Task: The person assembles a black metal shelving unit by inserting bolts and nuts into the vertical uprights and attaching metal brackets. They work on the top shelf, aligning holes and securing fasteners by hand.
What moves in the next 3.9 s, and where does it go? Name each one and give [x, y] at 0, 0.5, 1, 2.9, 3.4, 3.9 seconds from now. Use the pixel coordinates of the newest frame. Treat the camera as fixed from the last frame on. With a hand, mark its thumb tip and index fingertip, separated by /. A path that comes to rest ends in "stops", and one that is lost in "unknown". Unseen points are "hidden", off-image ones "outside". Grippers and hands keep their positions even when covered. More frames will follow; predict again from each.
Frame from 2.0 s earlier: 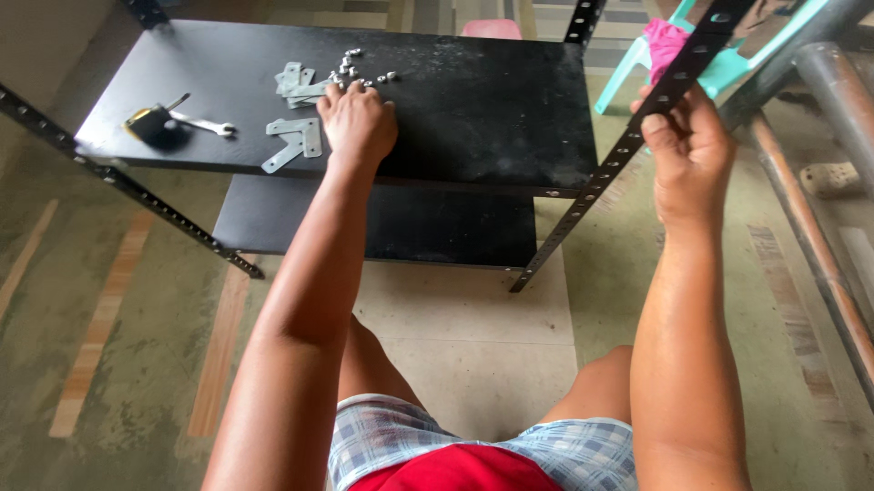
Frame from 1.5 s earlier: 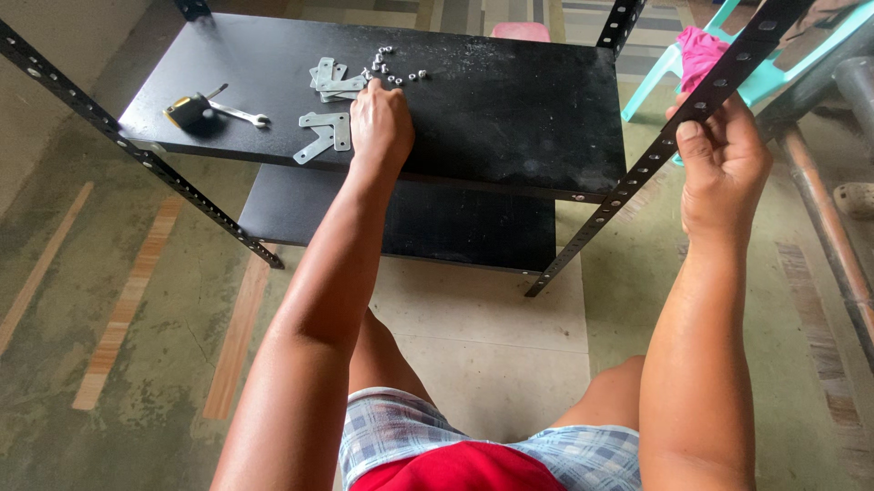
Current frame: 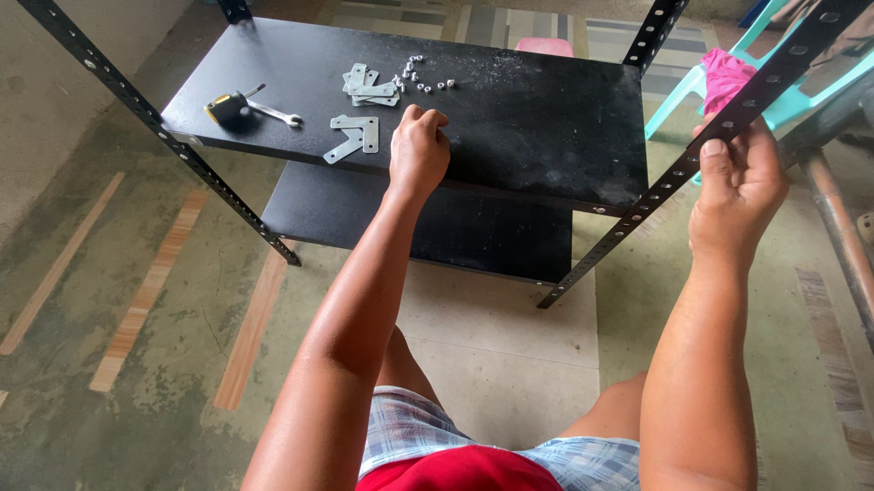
round-head silver bolt: hidden [714, 144] hidden [691, 172] stops
left hand: [436, 132]/[443, 122] [433, 127]/[439, 119] [433, 127]/[440, 119] [429, 122]/[436, 114] [433, 104]/[437, 91] [681, 123]/[700, 126]
right hand: [712, 142]/[723, 113] [704, 157]/[730, 110] [720, 131]/[734, 113] outside outside/[829, 8] outside/[788, 32]

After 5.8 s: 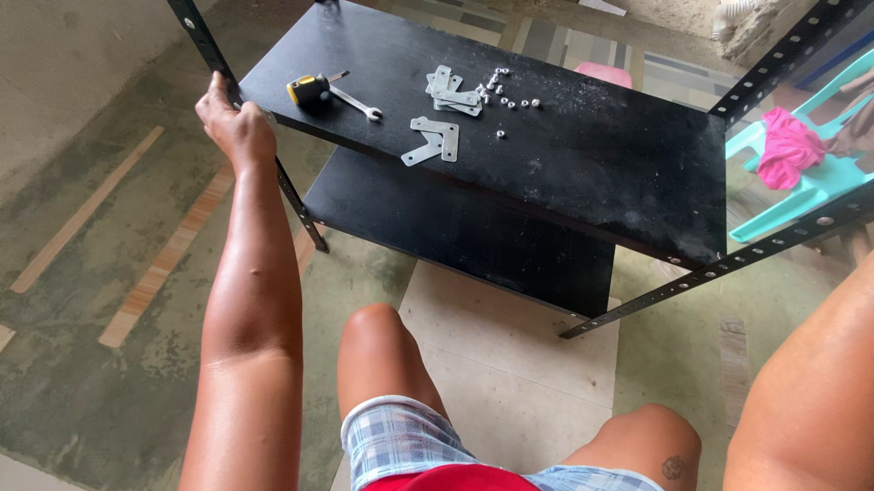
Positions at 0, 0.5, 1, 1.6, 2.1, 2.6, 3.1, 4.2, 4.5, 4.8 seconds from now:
round-head silver bolt: [825, 221] [825, 221] [825, 221] [825, 221] [833, 169] [811, 151] hidden hidden hidden hidden
left hand: [245, 116]/[218, 78] [242, 111]/[195, 58] [287, 80]/[250, 26] [772, 153]/[784, 160] [782, 155]/[785, 161] [774, 148]/[768, 160] [769, 147]/[770, 158] [774, 141]/[761, 158] [774, 139]/[769, 152] [761, 140]/[747, 154]

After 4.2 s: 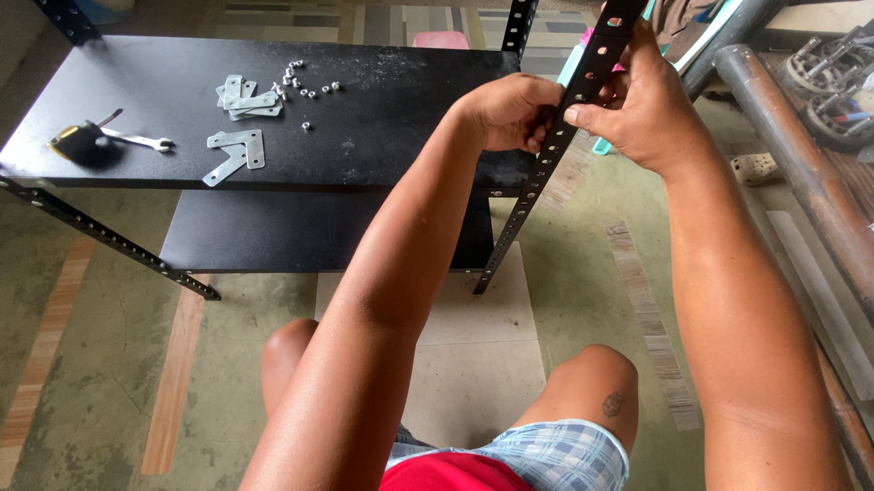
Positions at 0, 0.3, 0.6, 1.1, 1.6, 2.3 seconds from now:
left hand: [569, 98]/[565, 116] [565, 98]/[566, 110] [562, 99]/[557, 114] [502, 134]/[499, 104] [559, 116]/[558, 86] [559, 123]/[542, 57]
right hand: [570, 116]/[599, 27] [570, 119]/[596, 32] [567, 116]/[593, 31] [563, 111]/[588, 35] [563, 104]/[587, 27] [568, 19]/[586, 27]

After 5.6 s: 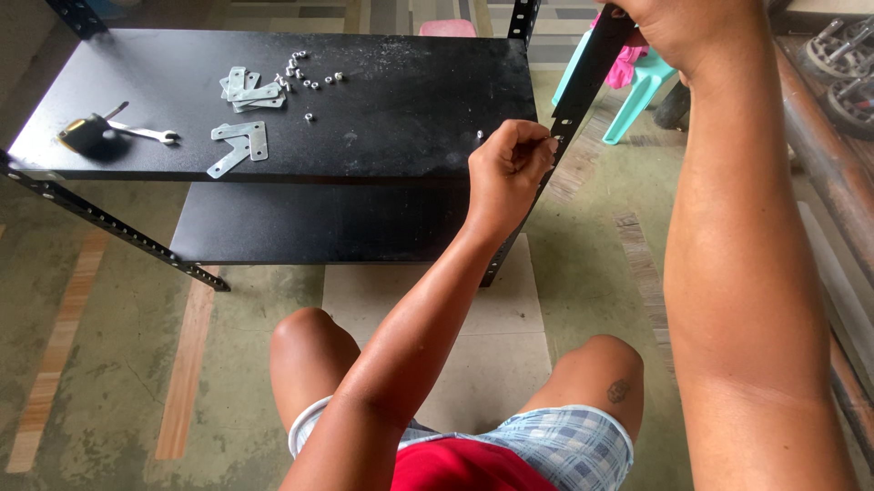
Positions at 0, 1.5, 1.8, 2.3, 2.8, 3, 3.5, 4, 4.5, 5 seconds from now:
left hand: [554, 142]/[548, 137] [574, 130]/[566, 120] [578, 135]/[567, 126] [577, 136]/[568, 125] [580, 139]/[576, 131] [579, 139]/[573, 131] [577, 141]/[571, 134] [582, 141]/[575, 128] stops

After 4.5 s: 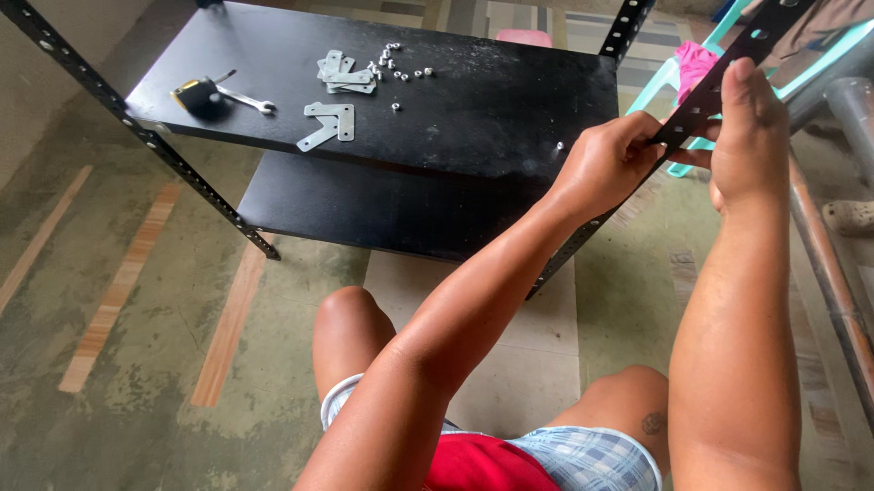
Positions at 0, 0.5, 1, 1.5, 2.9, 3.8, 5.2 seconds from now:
left hand: [659, 148]/[653, 136] [657, 149]/[652, 139] [663, 150]/[657, 139] [636, 151]/[644, 130] [644, 135]/[642, 140] [636, 143]/[631, 148] [623, 143]/[624, 145]
right hand: [743, 70]/[705, 73] [740, 69]/[701, 76] [747, 72]/[708, 78] [746, 77]/[710, 90] [651, 161]/[691, 92] [639, 166]/[673, 103] [629, 163]/[660, 101]

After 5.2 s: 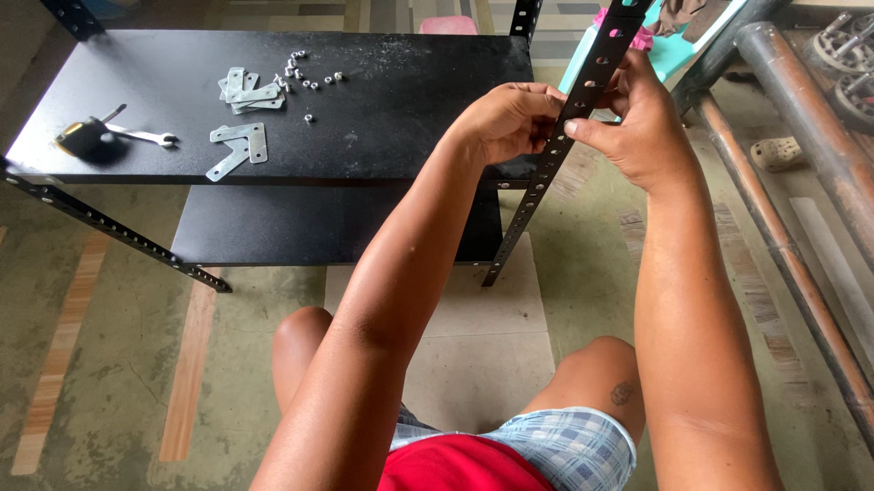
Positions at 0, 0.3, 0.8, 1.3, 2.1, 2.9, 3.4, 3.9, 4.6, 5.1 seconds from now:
left hand: [562, 105]/[563, 108] [566, 102]/[569, 99] [568, 101]/[569, 107] [565, 104]/[571, 109] [566, 93]/[576, 103] [577, 107]/[576, 111] [383, 81]/[389, 78] [319, 105]/[325, 97] [311, 159]/[309, 159] [324, 141]/[322, 144]
right hand: [566, 128]/[588, 57] [569, 126]/[592, 56] [573, 125]/[595, 57] [575, 125]/[599, 60] [581, 122]/[604, 52] [582, 125]/[606, 58] [590, 124]/[614, 65] [607, 136]/[644, 83] [333, 114]/[331, 99] [369, 130]/[372, 127]

